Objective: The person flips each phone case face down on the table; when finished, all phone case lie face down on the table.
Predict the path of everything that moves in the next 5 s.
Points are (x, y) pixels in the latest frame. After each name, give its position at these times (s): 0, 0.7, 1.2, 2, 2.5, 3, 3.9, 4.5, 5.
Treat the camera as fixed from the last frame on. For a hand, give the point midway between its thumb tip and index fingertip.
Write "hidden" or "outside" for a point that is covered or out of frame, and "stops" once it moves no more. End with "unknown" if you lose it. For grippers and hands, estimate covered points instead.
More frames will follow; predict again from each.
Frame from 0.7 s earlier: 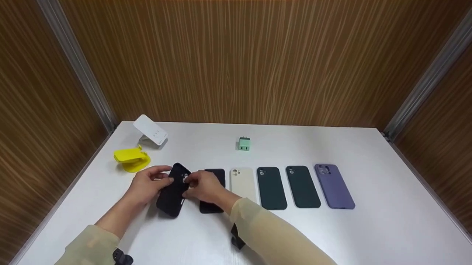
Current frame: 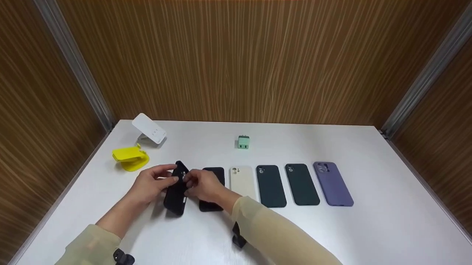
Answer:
black phone case: (177, 188) (177, 189) (182, 188) (186, 185) (180, 183) (178, 187) stops
left hand: (181, 170) (183, 171) (188, 175) (188, 176) (181, 172) (180, 175) stops
right hand: (191, 187) (186, 176) (191, 173) (193, 171) (192, 173) (195, 173) (195, 177) stops

